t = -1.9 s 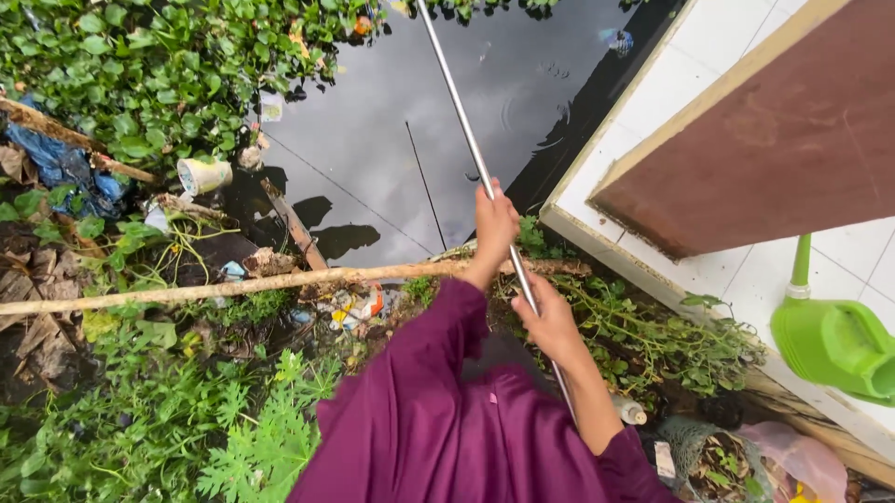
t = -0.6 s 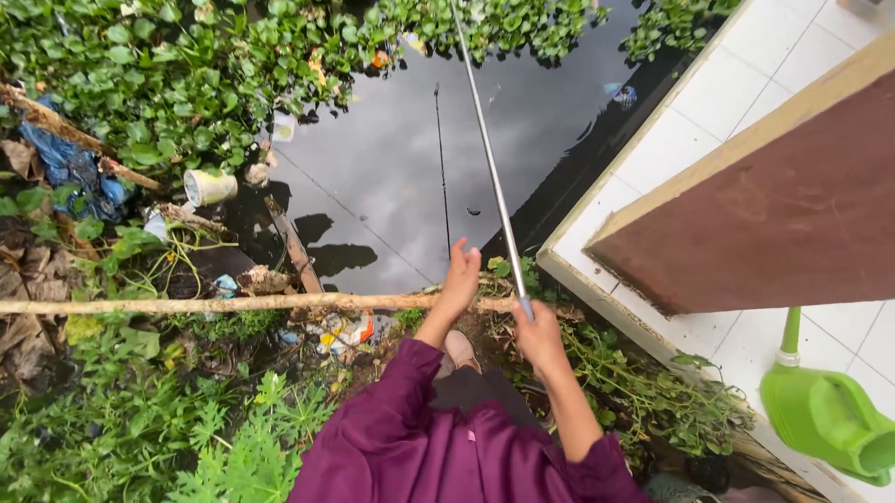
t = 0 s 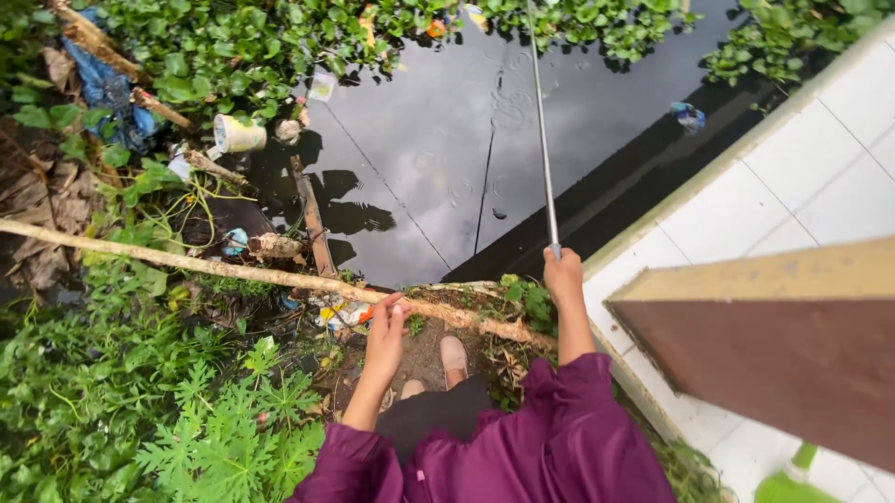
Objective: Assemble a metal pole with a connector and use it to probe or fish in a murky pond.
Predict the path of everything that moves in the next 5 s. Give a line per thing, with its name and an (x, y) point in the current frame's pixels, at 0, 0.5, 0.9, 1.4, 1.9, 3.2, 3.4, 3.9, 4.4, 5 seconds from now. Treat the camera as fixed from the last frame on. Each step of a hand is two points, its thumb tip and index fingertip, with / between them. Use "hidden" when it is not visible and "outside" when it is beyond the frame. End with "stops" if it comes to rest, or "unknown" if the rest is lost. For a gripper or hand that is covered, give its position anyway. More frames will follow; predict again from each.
long silver metal pole with gray grip: (543, 133) (545, 128) (542, 130) (528, 161) (511, 211) (466, 341) (455, 352) (493, 343) (525, 258) (512, 168)
left hand: (395, 308)/(398, 295) (398, 321)/(399, 308) (410, 325)/(413, 311) (423, 333)/(428, 319) (397, 364)/(407, 351) (401, 404)/(414, 391) (402, 407)/(417, 394) (381, 400)/(396, 387) (410, 386)/(423, 374) (374, 395)/(385, 382)
right hand: (548, 247)/(552, 260) (551, 248)/(568, 247) (554, 252)/(563, 230) (547, 307)/(556, 277) (532, 376)/(543, 342) outside/(505, 500) outside outside (535, 391)/(549, 366) (526, 274)/(532, 269)

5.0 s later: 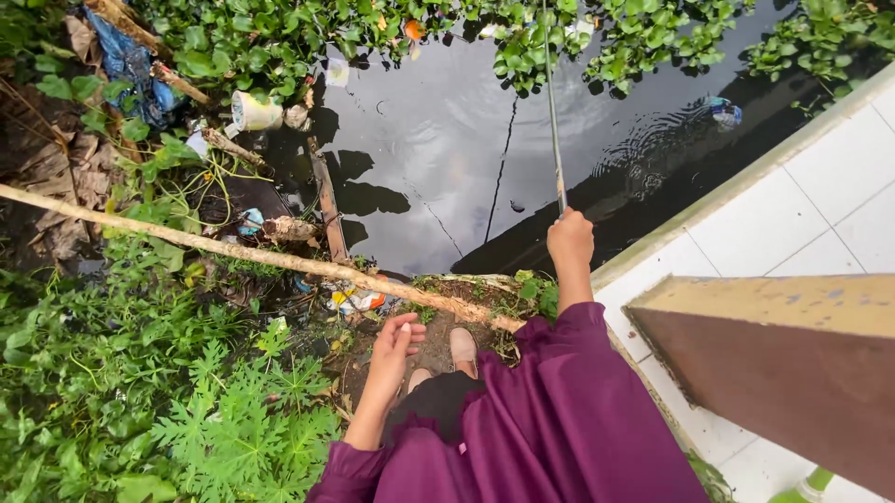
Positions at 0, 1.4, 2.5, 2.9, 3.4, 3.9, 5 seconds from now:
long silver metal pole with gray grip: (552, 112) (518, 287) (509, 287) (509, 280) (537, 213) (548, 142) (533, 161)
left hand: (405, 326)/(415, 316) (482, 333)/(491, 326) (534, 323)/(528, 297) (496, 316)/(489, 302) (454, 307)/(454, 290) (351, 314)/(357, 299) (408, 310)/(413, 294)
right hand: (558, 221)/(563, 217) (561, 470)/(573, 434) outside/(552, 498) (512, 457)/(525, 436) (535, 342)/(550, 325) (555, 241)/(564, 233) (548, 279)/(551, 277)

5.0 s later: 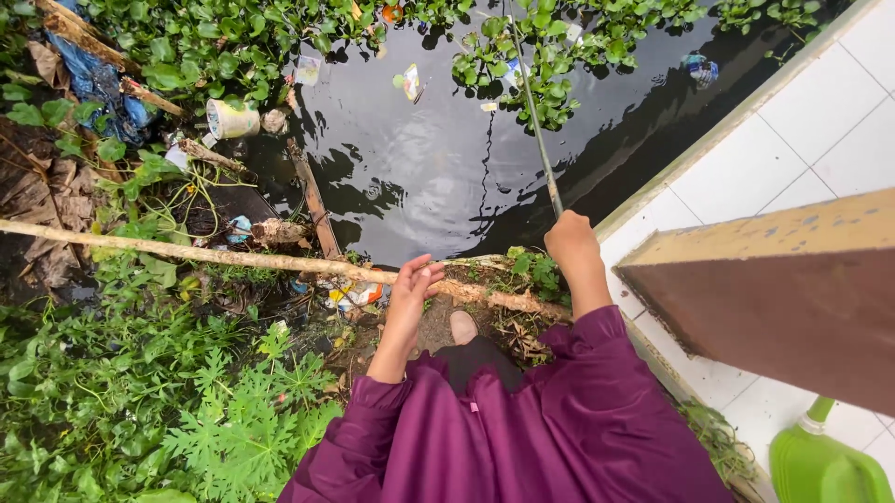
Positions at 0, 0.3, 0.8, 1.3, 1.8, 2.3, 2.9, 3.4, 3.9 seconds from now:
long silver metal pole with gray grip: (534, 115) (539, 152) (531, 218) (544, 278) (582, 338) (588, 301) (567, 283) (576, 284) (575, 203)
left hand: (426, 271)/(428, 257) (438, 280)/(443, 266) (470, 309)/(477, 293) (495, 327)/(502, 310) (558, 338)/(566, 307) (589, 304)/(596, 297) (588, 338)/(586, 315) (583, 326)/(587, 303) (545, 268)/(533, 232)
right hand: (561, 231)/(564, 230) (565, 275)/(569, 275) (563, 358)/(568, 355) (582, 450)/(590, 454) outside outside outside outside (590, 360)/(601, 363)

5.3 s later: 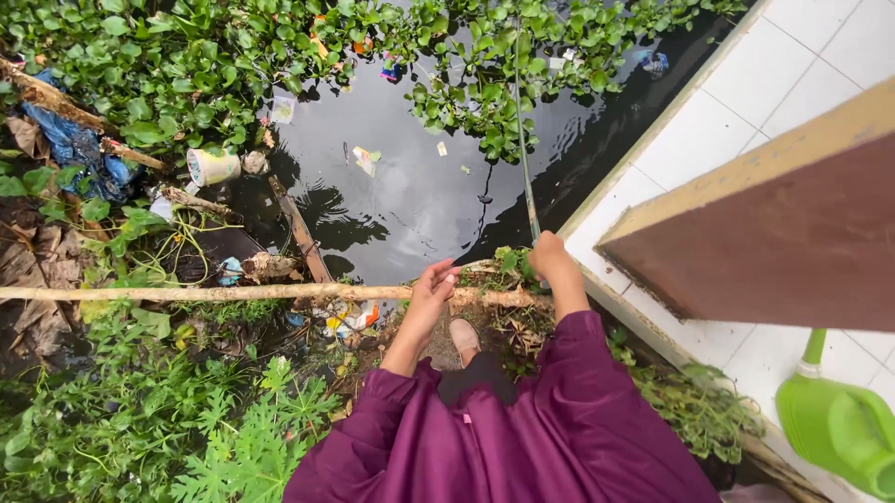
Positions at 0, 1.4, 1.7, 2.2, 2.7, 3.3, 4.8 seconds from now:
long silver metal pole with gray grip: (522, 140) (536, 349) (552, 409) outside outside outside (475, 235)
left hand: (451, 277)/(452, 261) (511, 416)/(512, 396) (530, 460)/(532, 442) (556, 470)/(557, 439) outside/(590, 501) outside (416, 431)/(411, 403)
right hand: (537, 255)/(541, 258) (538, 497)/(553, 502) outside outside outside outside (498, 316)/(503, 300)

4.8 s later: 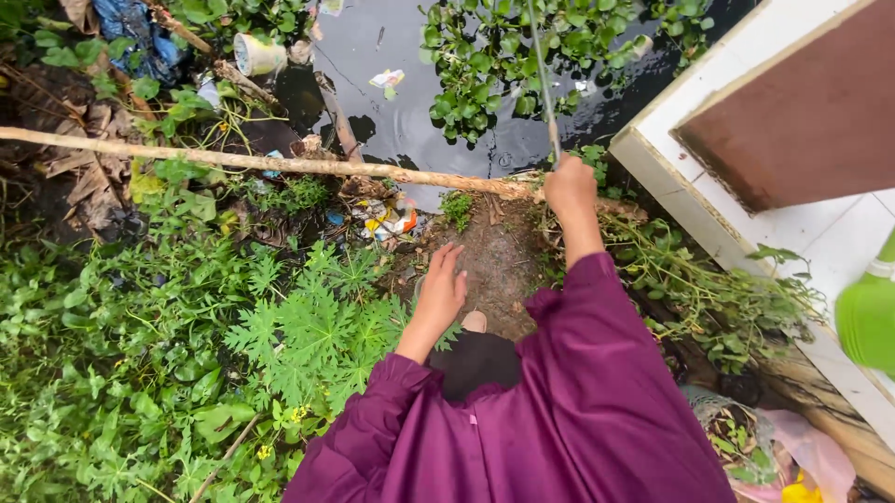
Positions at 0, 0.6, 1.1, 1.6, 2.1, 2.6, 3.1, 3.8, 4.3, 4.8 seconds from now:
long silver metal pole with gray grip: (543, 77) (531, 157) (580, 308) (627, 408) (649, 466) (659, 432) (618, 307) (669, 118) (637, 105) (624, 147)
left hand: (463, 275)/(460, 248) (490, 299)/(483, 272) (557, 418)/(552, 390) (591, 460)/(589, 435) (622, 454)/(634, 432) (653, 428)/(674, 416) (628, 353)/(635, 345) (531, 230)/(518, 192) (490, 245)/(480, 211) (535, 262)/(528, 231)
right hand: (555, 172)/(560, 159) (586, 280)/(586, 282) (658, 454)/(654, 440) outside outside outside outside (648, 219)/(653, 215) (624, 210)/(624, 206) (610, 297)/(627, 283)

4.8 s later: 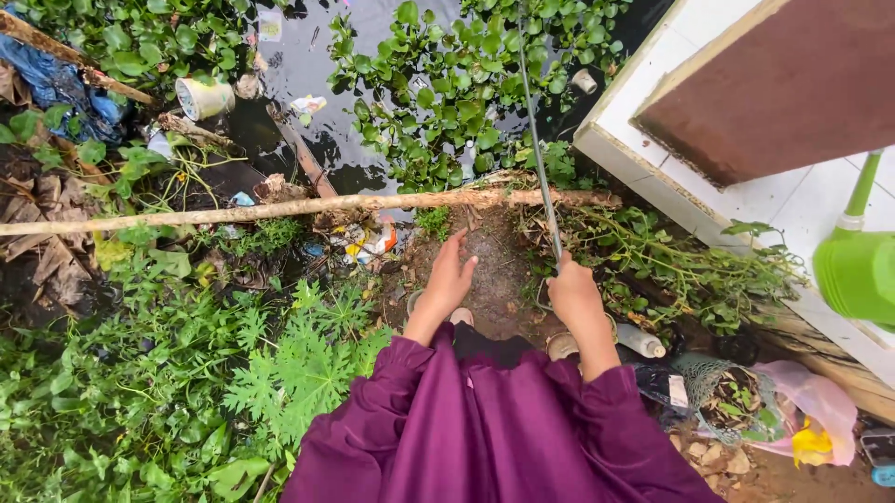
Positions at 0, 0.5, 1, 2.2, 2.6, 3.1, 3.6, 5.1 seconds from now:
long silver metal pole with gray grip: (534, 137) (541, 233) (556, 311) (589, 403) (617, 439) (639, 464) (649, 475) (724, 442)
left hand: (475, 259)/(463, 231) (504, 312)/(493, 284) (521, 359)/(508, 328) (626, 411)/(596, 397) (672, 472)/(630, 444) outside/(652, 481) (694, 499)/(651, 465) (628, 372)/(639, 357)
right hand: (551, 279)/(565, 264) (577, 384)/(590, 350) (611, 471)/(619, 437) outside outside outside outside (672, 412)/(687, 389)

